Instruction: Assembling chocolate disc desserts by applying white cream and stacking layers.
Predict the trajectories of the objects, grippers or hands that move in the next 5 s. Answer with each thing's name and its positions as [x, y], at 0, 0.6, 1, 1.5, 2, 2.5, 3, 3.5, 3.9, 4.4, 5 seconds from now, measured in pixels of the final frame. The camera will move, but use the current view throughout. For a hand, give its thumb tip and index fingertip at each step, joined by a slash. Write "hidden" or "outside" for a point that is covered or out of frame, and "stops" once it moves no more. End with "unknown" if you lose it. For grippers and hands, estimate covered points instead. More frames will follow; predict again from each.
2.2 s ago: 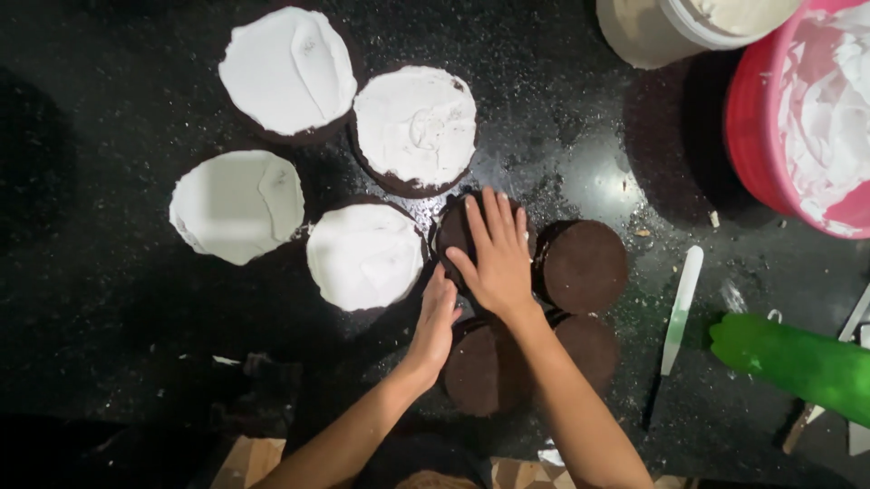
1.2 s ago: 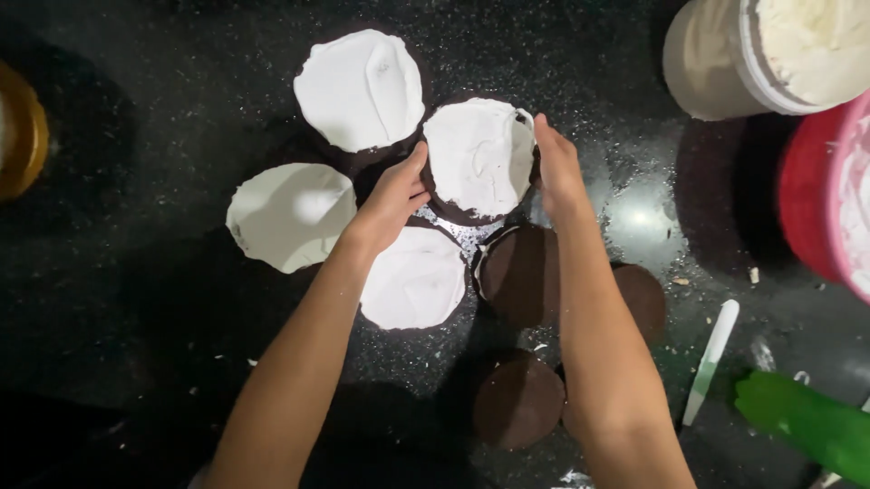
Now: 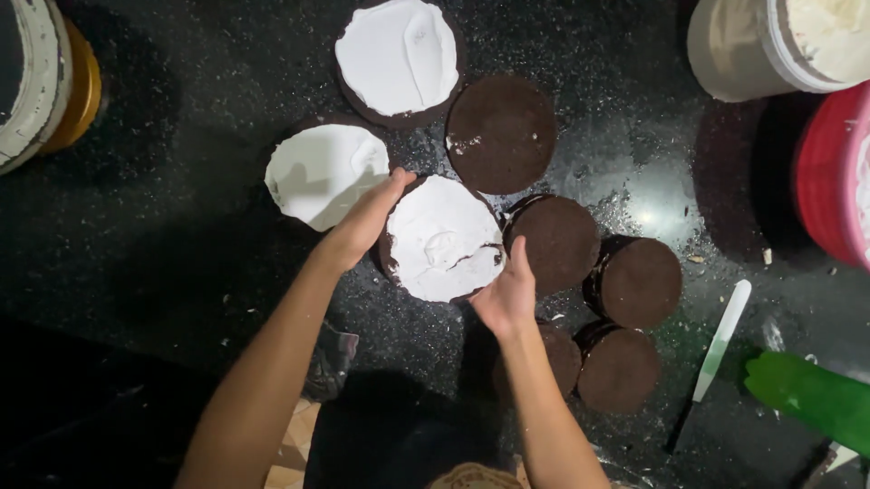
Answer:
chocolate disc with rough white cream: [442, 238] [437, 226] [425, 224] [425, 224] hidden hidden hidden hidden hidden hidden hidden
large plain chocolate disc: [500, 133] [500, 133] [490, 121] [449, 182] [444, 218] stops
chocolate disc with smooth white cream: [397, 58] [397, 58] [397, 58] [397, 58] [397, 58] [397, 58] [397, 58] [384, 19] [321, 87] [298, 137] [299, 129]
left hand: [398, 173]/[410, 176] [390, 205]/[392, 178] [393, 235]/[370, 192] [368, 232]/[370, 191] [384, 228]/[377, 190] [385, 227]/[372, 186] [306, 54]/[295, 30] outside [187, 34]/[251, 47] [198, 110]/[240, 110] [221, 133]/[232, 100]
right hand: [525, 236]/[472, 226] [497, 231]/[500, 210] [517, 113]/[556, 78] [465, 232]/[460, 216] [443, 279]/[435, 263] [395, 223]/[418, 166] [443, 57]/[472, 36] outside [393, 13]/[372, 32] [350, 115]/[372, 99] [412, 23]/[430, 2]

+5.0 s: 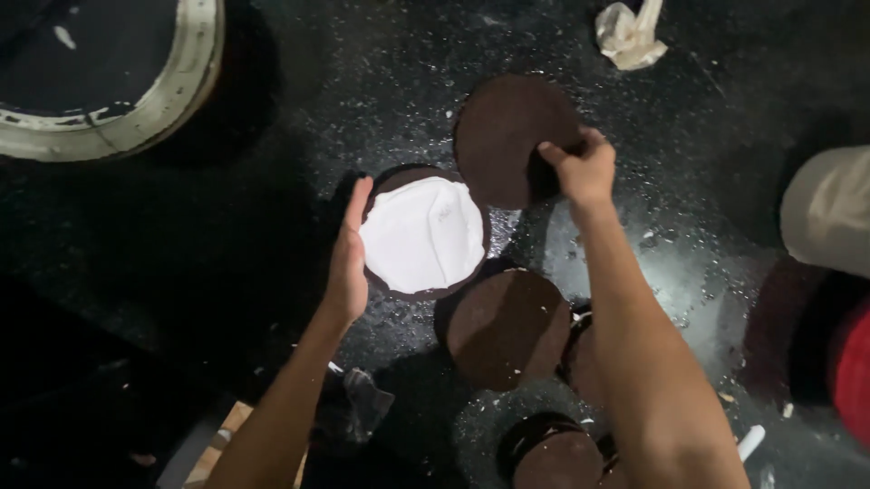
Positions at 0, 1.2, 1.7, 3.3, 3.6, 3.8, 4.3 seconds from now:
large plain chocolate disc: [517, 140] [413, 226] [427, 224] [686, 486] stops
left hand: [356, 231]/[358, 182] [340, 243]/[355, 192] [372, 235]/[368, 187] unknown
right hand: [543, 145]/[565, 130] [369, 245]/[399, 180] [375, 245]/[405, 180] unknown

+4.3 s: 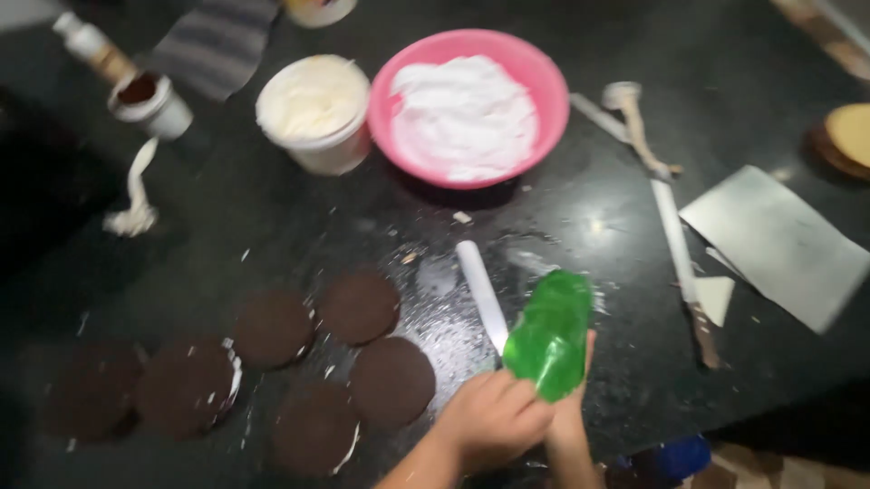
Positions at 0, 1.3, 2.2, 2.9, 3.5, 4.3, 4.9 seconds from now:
green plastic bottle with red cap: [551, 336] [569, 207] [537, 209] [571, 209] [550, 269] [523, 223] [491, 224]
left hand: [538, 417]/[529, 416] [433, 435]/[398, 383] [420, 405]/[376, 372] [387, 402]/[354, 367] [306, 462]/[272, 417] [318, 488]/[297, 426] [318, 379]/[287, 337]
right hand: [587, 335]/[548, 317] [481, 229]/[481, 206] [474, 225]/[474, 207] [498, 209]/[480, 187] [439, 303]/[443, 272] [416, 256]/[414, 237] [413, 239]/[405, 226]

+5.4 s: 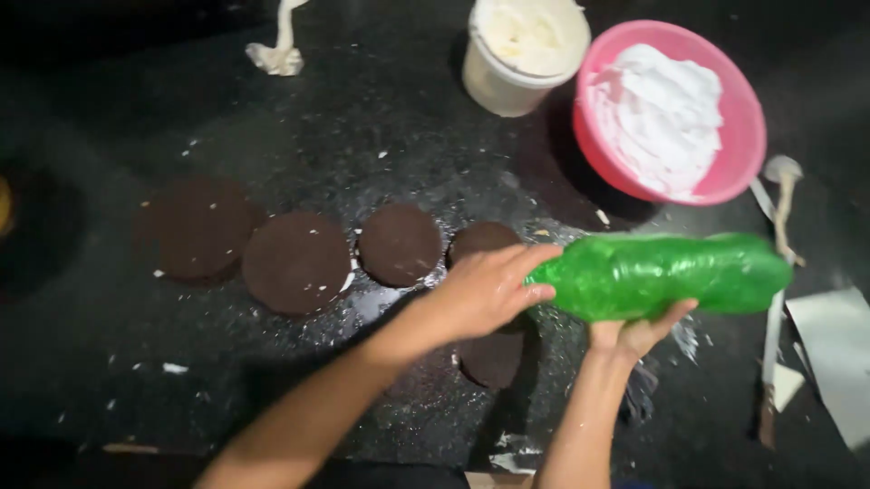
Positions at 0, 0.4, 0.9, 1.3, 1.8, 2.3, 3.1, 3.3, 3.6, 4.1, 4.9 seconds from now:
green plastic bottle with red cap: [655, 276] [678, 121] [589, 75] [580, 84] [600, 90] [442, 84] [377, 60] [269, 68] [204, 62] [148, 50] [29, 27]
left hand: [552, 291]/[555, 244] [578, 229]/[580, 122] [526, 187]/[510, 92] [531, 197]/[512, 113] [561, 193]/[546, 98] [427, 187]/[401, 101] [371, 139]/[354, 81] [290, 178]/[242, 78] [237, 163]/[183, 72] [198, 143]/[129, 49] [89, 150]/[13, 49]
right hand: [694, 304]/[676, 255] [620, 175]/[670, 135] [527, 130]/[567, 94] [533, 130]/[573, 94] [574, 118]/[604, 83] [398, 148]/[427, 96] [344, 92]/[376, 40] [245, 122]/[270, 68] [161, 114]/[199, 54] [129, 97]/[145, 41] [25, 92]/[52, 40]

